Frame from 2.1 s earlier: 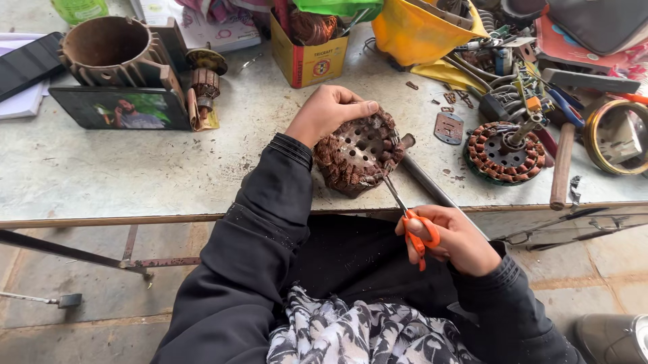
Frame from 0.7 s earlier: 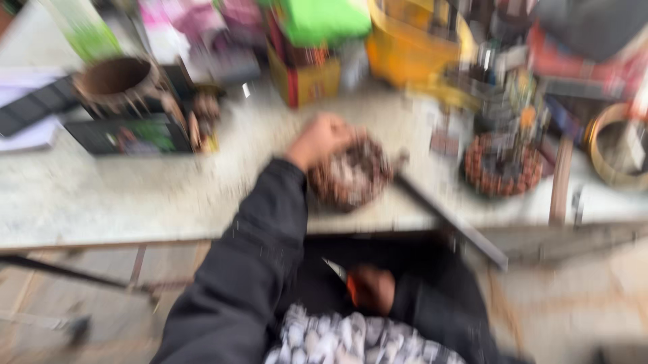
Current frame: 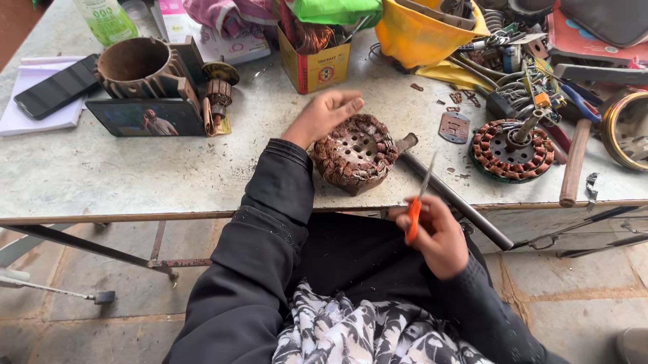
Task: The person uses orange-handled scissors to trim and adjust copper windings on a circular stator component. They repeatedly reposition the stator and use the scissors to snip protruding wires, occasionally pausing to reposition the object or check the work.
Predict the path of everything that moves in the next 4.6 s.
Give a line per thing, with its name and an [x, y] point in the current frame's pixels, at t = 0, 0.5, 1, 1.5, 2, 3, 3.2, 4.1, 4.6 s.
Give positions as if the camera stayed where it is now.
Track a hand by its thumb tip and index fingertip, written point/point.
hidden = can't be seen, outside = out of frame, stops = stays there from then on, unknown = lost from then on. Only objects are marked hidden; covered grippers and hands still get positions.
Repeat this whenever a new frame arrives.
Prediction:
orange-handled scissors: [417, 202] [409, 154] [400, 215] [400, 208] [388, 207] [385, 205] [397, 194] stops
worn copper-wound stator without shaft: [354, 149] [351, 139] [347, 141] [347, 138] [347, 136] [347, 133] [348, 134] [353, 128] [351, 127]
left hand: [359, 105]/[358, 98] [358, 107]/[361, 111] [352, 106]/[357, 105] [352, 105]/[358, 102] [351, 98]/[356, 101] [351, 95]/[357, 102] [352, 97]/[358, 103] [357, 87]/[368, 84] [357, 88]/[365, 84]
right hand: [402, 222]/[406, 203] [394, 170]/[401, 151] [405, 220]/[392, 233] [402, 213]/[394, 229] [387, 217]/[376, 219] [382, 216]/[375, 217] [409, 192]/[386, 212] [398, 202]/[390, 210] [397, 207]/[389, 210]

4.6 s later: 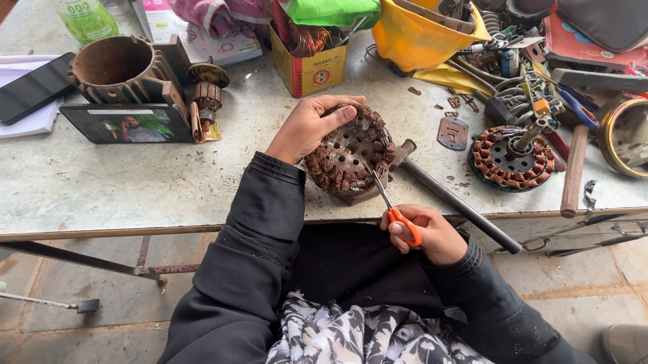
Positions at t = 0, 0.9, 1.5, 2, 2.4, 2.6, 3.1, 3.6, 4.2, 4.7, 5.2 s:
orange-handled scissors: [393, 211] [390, 211] [393, 209] [397, 212] [396, 217] [391, 217] [409, 253] [458, 255] [462, 258] [425, 222] [466, 292]
left hand: [356, 111]/[363, 105] [358, 108]/[366, 101] [360, 109]/[369, 107] [356, 105]/[366, 102] [364, 112]/[376, 108] [362, 117]/[374, 114] [349, 101]/[359, 102] [446, 265]/[440, 222] [470, 269]/[476, 250] [425, 225]/[431, 215] [475, 282]/[489, 285]
right hand: [393, 227]/[384, 229] [381, 225]/[384, 232] [396, 213]/[387, 233] [384, 224]/[391, 230] [405, 217]/[383, 238] [405, 219]/[381, 242] [394, 274]/[389, 251] [428, 275]/[478, 216] [446, 283]/[478, 224] [460, 293]/[479, 247] [479, 314]/[440, 298]

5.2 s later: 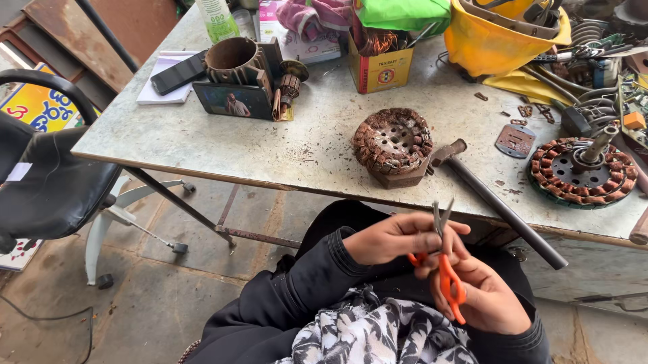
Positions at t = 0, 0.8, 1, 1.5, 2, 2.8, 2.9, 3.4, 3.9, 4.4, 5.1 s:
orange-handled scissors: [441, 257] [445, 228] [430, 198] [427, 184] [422, 179] [420, 180] [415, 183] [409, 194] [409, 188] [402, 199] [413, 195]
worn copper-wound stator without shaft: [392, 141] [392, 141] [392, 141] [391, 137] [393, 142] [390, 138] [388, 134] [384, 125] [377, 122] stops
left hand: [438, 238]/[455, 248] [394, 91]/[397, 80] [402, 80]/[408, 93] [388, 80]/[400, 96] [403, 96]/[392, 117] [403, 101]/[401, 117] [400, 98]/[400, 110] [397, 92]/[405, 96] [391, 91]/[401, 91] stops
right hand: [455, 283]/[428, 266] [468, 237]/[424, 232] [449, 199]/[411, 211] [445, 178]/[417, 201] [437, 169]/[412, 195] [431, 175]/[405, 196] [425, 185]/[402, 197] [399, 211]/[400, 210] [405, 197]/[401, 207] [390, 206]/[396, 207] [396, 206]/[404, 213]

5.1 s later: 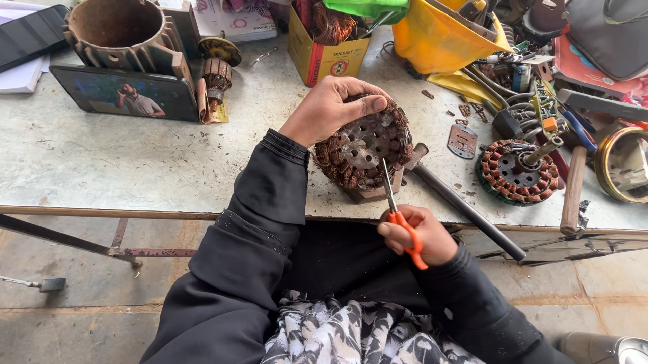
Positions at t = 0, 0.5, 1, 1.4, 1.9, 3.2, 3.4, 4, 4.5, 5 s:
orange-handled scissors: [396, 214] [392, 217] [388, 217] [400, 209] [389, 215] [397, 210] [392, 210] [400, 200] [419, 215] [426, 226]
left hand: [384, 106]/[389, 103] [381, 107]/[389, 102] [381, 102]/[387, 103] [383, 108]/[390, 102] [381, 106]/[388, 103] [385, 107]/[392, 100] [386, 106]/[393, 100] [386, 93]/[382, 90] [438, 273]/[466, 238] [433, 256]/[458, 233]
right hand: [380, 229]/[386, 234] [375, 234]/[381, 231] [370, 233]/[376, 226] [418, 218]/[389, 233] [372, 224]/[381, 225] [387, 229]/[391, 234] [375, 225]/[382, 225] [407, 193]/[386, 211] [409, 200]/[390, 191] [406, 207]/[389, 192]

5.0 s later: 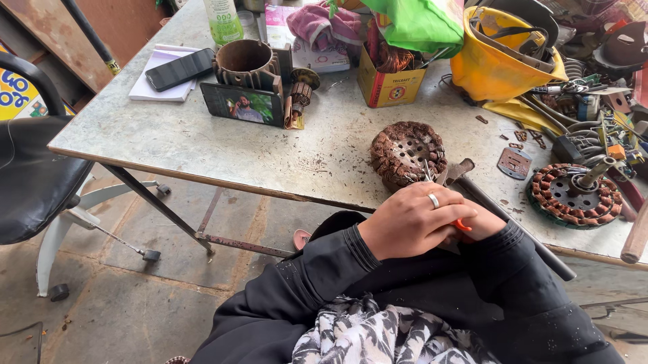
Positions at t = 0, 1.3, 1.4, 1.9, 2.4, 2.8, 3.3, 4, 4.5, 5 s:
orange-handled scissors: [456, 221] [402, 196] [403, 195] [398, 193] [397, 194] [397, 191] [447, 212] [439, 209] [434, 202] [428, 209]
claw hammer with dark metal handle: [508, 220] [496, 196] [487, 201] [515, 167] [495, 177] [507, 189] [516, 201] stops
left hand: [452, 234]/[471, 211] [391, 205]/[404, 196] [392, 201]/[404, 195] [389, 194]/[400, 195] [389, 191]/[400, 195] [379, 179]/[392, 188] [467, 214]/[464, 208] [455, 210]/[462, 166] [451, 127]/[441, 89] [454, 121]/[417, 128]
right hand: [444, 212]/[430, 198] [501, 213]/[513, 187] [498, 218]/[508, 185] [520, 187]/[542, 155] [492, 191]/[490, 181] [511, 205]/[510, 171] [484, 209]/[470, 207] [461, 209]/[442, 214] [442, 200]/[422, 215] [424, 215]/[416, 221]

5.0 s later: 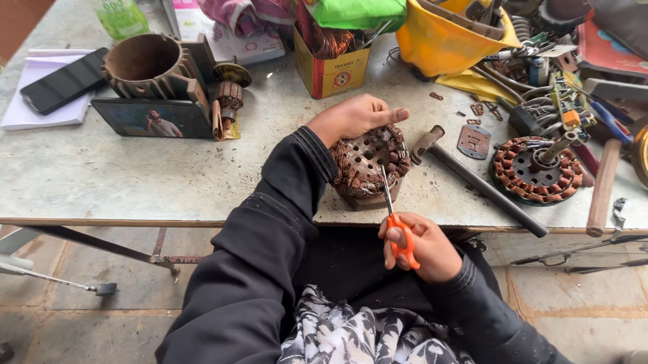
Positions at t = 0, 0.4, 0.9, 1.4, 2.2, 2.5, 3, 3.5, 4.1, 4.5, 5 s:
orange-handled scissors: [394, 220] [396, 215] [396, 219] [398, 222] [387, 232] [400, 229] [396, 231] [398, 223] [391, 224] [395, 222] [383, 226]
left hand: [409, 115]/[369, 125] [398, 107]/[387, 137] [391, 116]/[373, 128] [400, 123]/[384, 123] [398, 127]/[391, 124] [398, 129]/[395, 122] [401, 127]/[396, 124] [399, 125]/[394, 119] [397, 121]/[388, 120] [395, 121]/[385, 122] [393, 128]/[374, 133]
right hand: [390, 229]/[382, 235] [397, 224]/[387, 235] [397, 228]/[384, 236] [408, 235]/[385, 239] [374, 249]/[386, 234] [424, 243]/[392, 249] [403, 248]/[388, 252] [407, 238]/[389, 245] [383, 241]/[382, 244] [396, 233]/[384, 241] [372, 237]/[392, 231]

